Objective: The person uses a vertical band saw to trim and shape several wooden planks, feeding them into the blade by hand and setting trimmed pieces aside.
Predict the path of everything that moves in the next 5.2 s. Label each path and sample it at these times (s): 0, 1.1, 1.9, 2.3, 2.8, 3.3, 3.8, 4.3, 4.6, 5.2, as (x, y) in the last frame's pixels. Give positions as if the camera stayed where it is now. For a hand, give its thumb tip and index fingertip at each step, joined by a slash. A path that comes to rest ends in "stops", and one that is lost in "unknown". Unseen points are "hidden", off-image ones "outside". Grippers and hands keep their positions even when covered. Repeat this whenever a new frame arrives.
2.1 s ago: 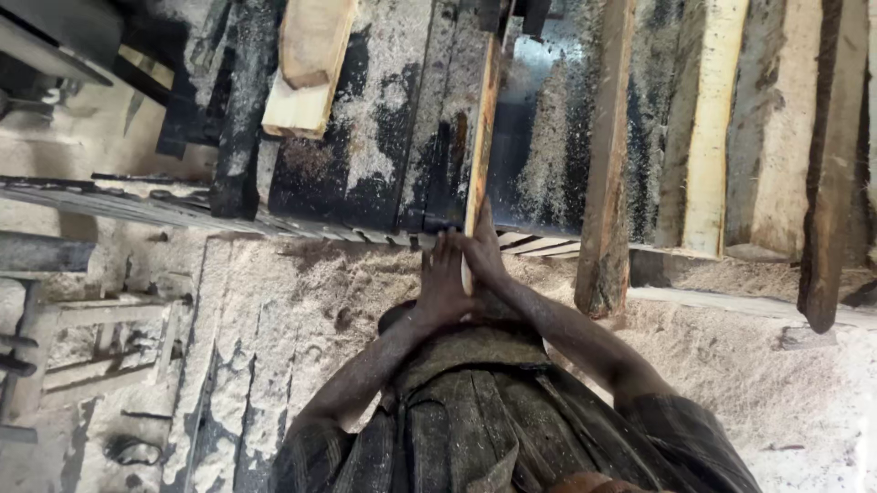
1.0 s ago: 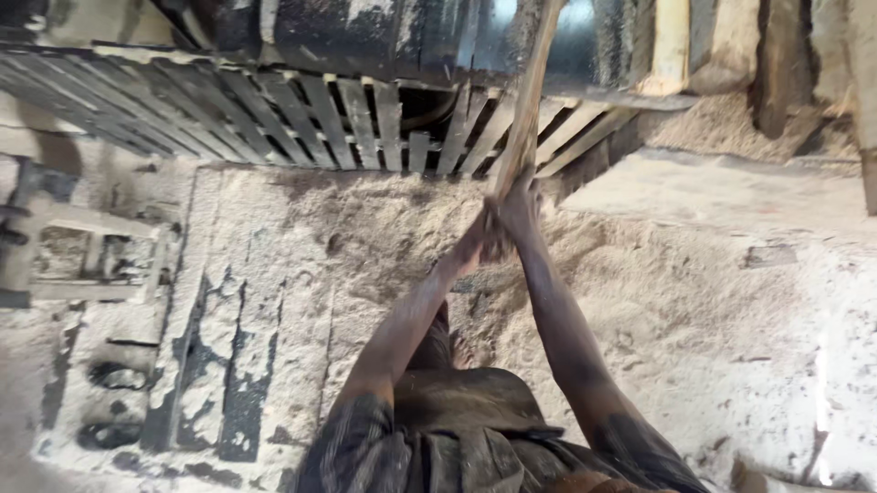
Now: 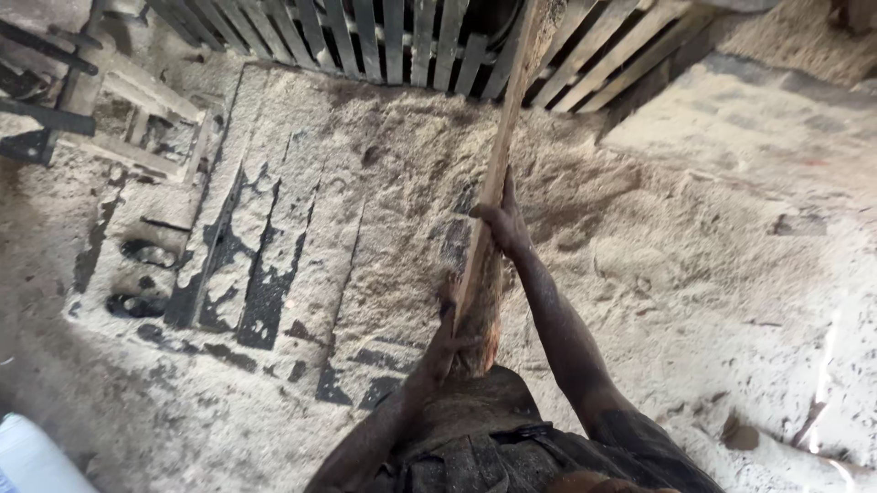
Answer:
brown bark-covered plank: (499, 185) (524, 60) outside outside outside outside hidden hidden hidden hidden
pale yellow knotted plank: outside outside outside outside outside outside (567, 132) (484, 230) (475, 236) (493, 213)
left hand: (474, 346)/(464, 303) (471, 286)/(479, 241) (520, 136)/(490, 81) (549, 81)/(530, 8) outside outside (506, 272)/(506, 250) (427, 409)/(433, 370) (434, 428)/(437, 386) (444, 394)/(448, 349)
right hand: (471, 216)/(515, 166) (480, 134)/(536, 89) outside (545, 27)/(581, 2) outside (673, 2)/outside (526, 195)/(571, 182) (441, 324)/(488, 293) (436, 339)/(489, 301) (453, 291)/(514, 264)

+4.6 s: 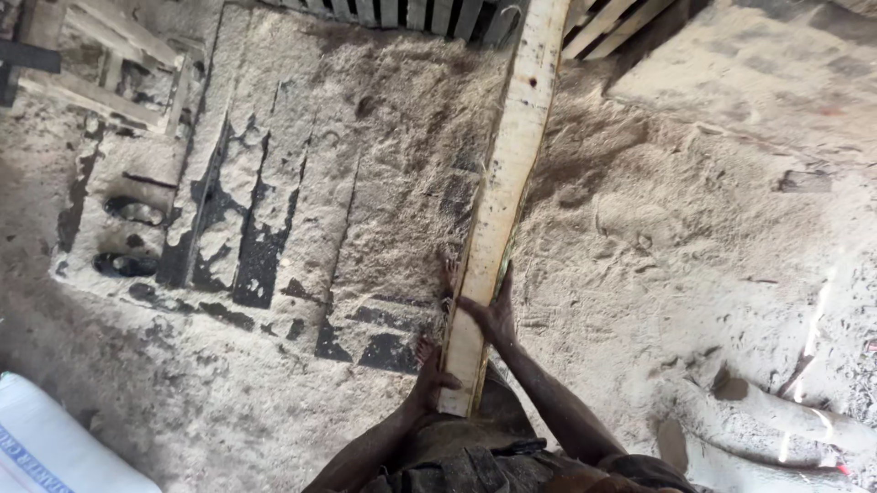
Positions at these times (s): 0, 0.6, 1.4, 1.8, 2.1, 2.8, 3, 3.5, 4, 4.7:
pale yellow knotted plank: (506, 199) (529, 174) (537, 122) (544, 71) (549, 61) outside outside outside outside outside
left hand: (459, 382)/(461, 343) (470, 353)/(473, 309) (471, 314)/(473, 288) (473, 277)/(482, 251) (479, 263)/(486, 242) (513, 204)/(520, 192) (519, 184)/(525, 169) (549, 123)/(554, 119) (559, 53)/(565, 59) outside
right hand: (462, 299)/(516, 263) (482, 254)/(545, 227) (485, 218)/(548, 189) (490, 171)/(554, 144) (496, 161)/(562, 134) (531, 94)/(602, 59) (542, 73)/(618, 35) (587, 61)/(630, 26) (580, 65)/outside outside

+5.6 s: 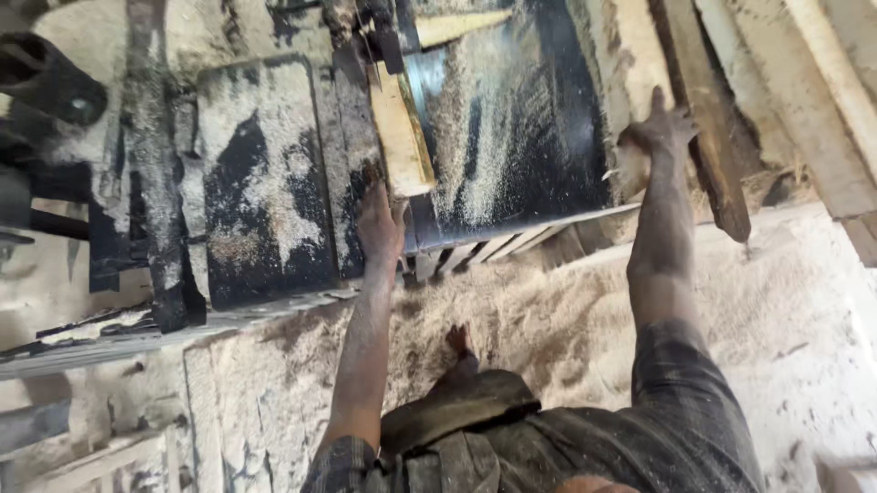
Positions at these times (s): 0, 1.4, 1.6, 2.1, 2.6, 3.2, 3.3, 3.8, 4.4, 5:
pale yellow knotted plank: (400, 130) hidden hidden (634, 127) stops
wide tan plank: (636, 85) (447, 491) (433, 491) outside outside (422, 480) (418, 472) (403, 444) (396, 381) (397, 331)
left hand: (402, 193)/(377, 173) outside outside outside outside outside outside outside outside/(422, 485) (427, 473)/(420, 434)
right hand: (618, 136)/(663, 77) outside outside outside outside (388, 484)/(425, 407) (387, 472)/(420, 399) (376, 442)/(406, 374) (363, 380)/(401, 312) (363, 323)/(414, 252)

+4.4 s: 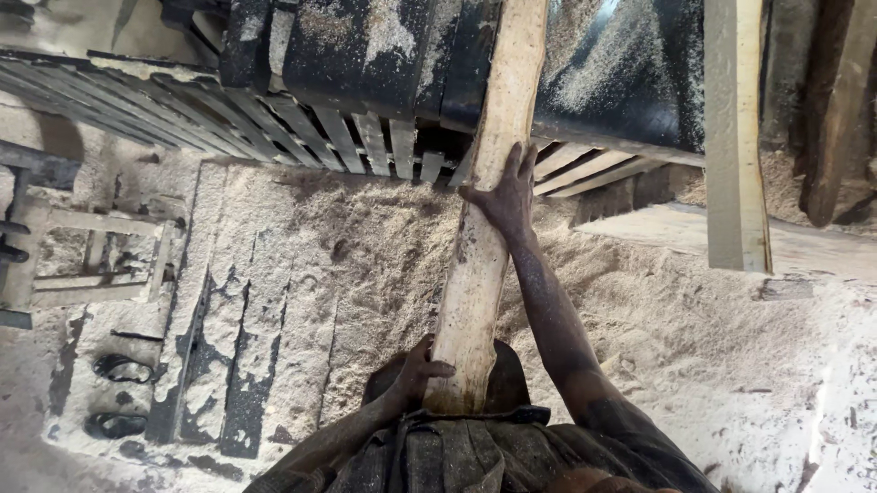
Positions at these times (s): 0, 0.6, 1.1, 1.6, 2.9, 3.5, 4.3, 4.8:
pale yellow knotted plank: (734, 137) (734, 137) (734, 137) (734, 137) (734, 137) (602, 103) (465, 284) (481, 264)
wide tan plank: (491, 205) (507, 177) (525, 145) (537, 121) (531, 24) hidden hidden (677, 92)
left hand: (448, 369)/(447, 337) (469, 315)/(466, 288) (485, 273)/(486, 261) (499, 241)/(498, 212) (504, 59)/(504, 44) (566, 193)/(557, 172) (476, 472)/(463, 422) (488, 456)/(474, 413)
right hand: (459, 193)/(524, 144) (481, 143)/(555, 99) (522, 95)/(573, 74) (526, 226)/(549, 184) (599, 74)/(633, 46) (572, 164)/(604, 145) (446, 370)/(480, 321) (460, 342)/(504, 289)

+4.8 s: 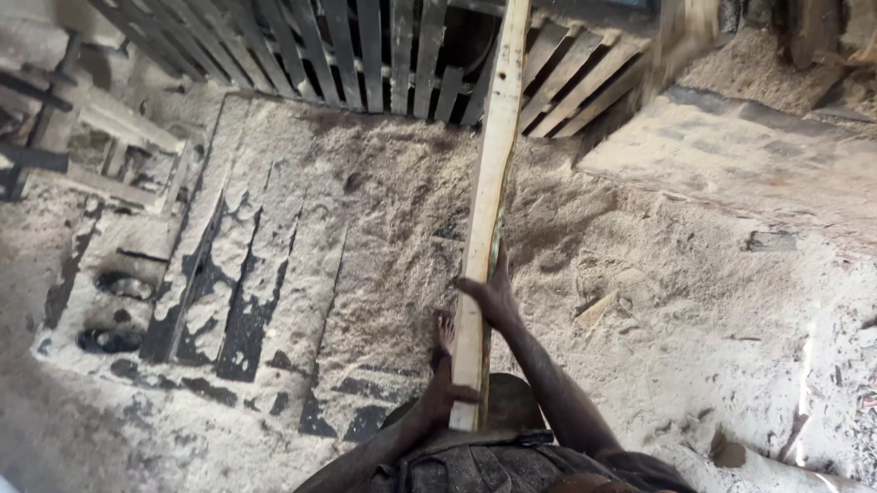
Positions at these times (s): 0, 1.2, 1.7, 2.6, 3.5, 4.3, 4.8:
pale yellow knotted plank: (486, 208) (492, 153) (508, 108) (535, 50) outside hidden hidden
wide tan plank: (681, 41) (681, 41) (681, 41) (681, 41) (681, 41) (601, 53) (502, 177)
left hand: (476, 399)/(466, 359) (466, 341)/(458, 301) (481, 287)/(485, 260) (515, 195)/(509, 171) (556, 29)/outside (559, 112)/(545, 109) (457, 318)/(460, 293)
right hand: (457, 284)/(508, 235) (457, 223)/(510, 180) (473, 171)/(526, 130) (493, 107)/(555, 70) outside (578, 48)/(603, 60) (473, 232)/(484, 218)

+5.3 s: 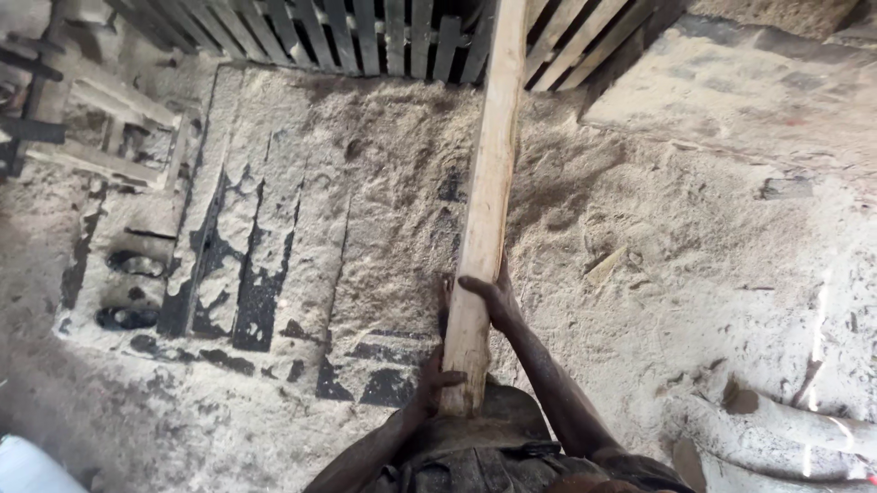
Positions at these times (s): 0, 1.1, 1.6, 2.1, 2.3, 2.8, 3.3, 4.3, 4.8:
pale yellow knotted plank: hidden (748, 29) (748, 29) (748, 29) (748, 29) (748, 29) (748, 29) (748, 29) (693, 20)
wide tan plank: (488, 205) (505, 166) (517, 124) (534, 86) (536, 70) (543, 46) (560, 16) outside outside
left hand: (461, 372)/(457, 337) (460, 347)/(467, 293) (461, 291)/(471, 248) (481, 244)/(490, 204) (486, 224)/(491, 184) (499, 173)/(505, 148) (517, 122)/(528, 99) outside outside
right hand: (464, 277)/(493, 245) (472, 231)/(504, 203) (478, 169)/(516, 144) (500, 114)/(539, 91) (511, 89)/(549, 66) (534, 30)/(564, 16) (538, 122)/(561, 57) outside outside

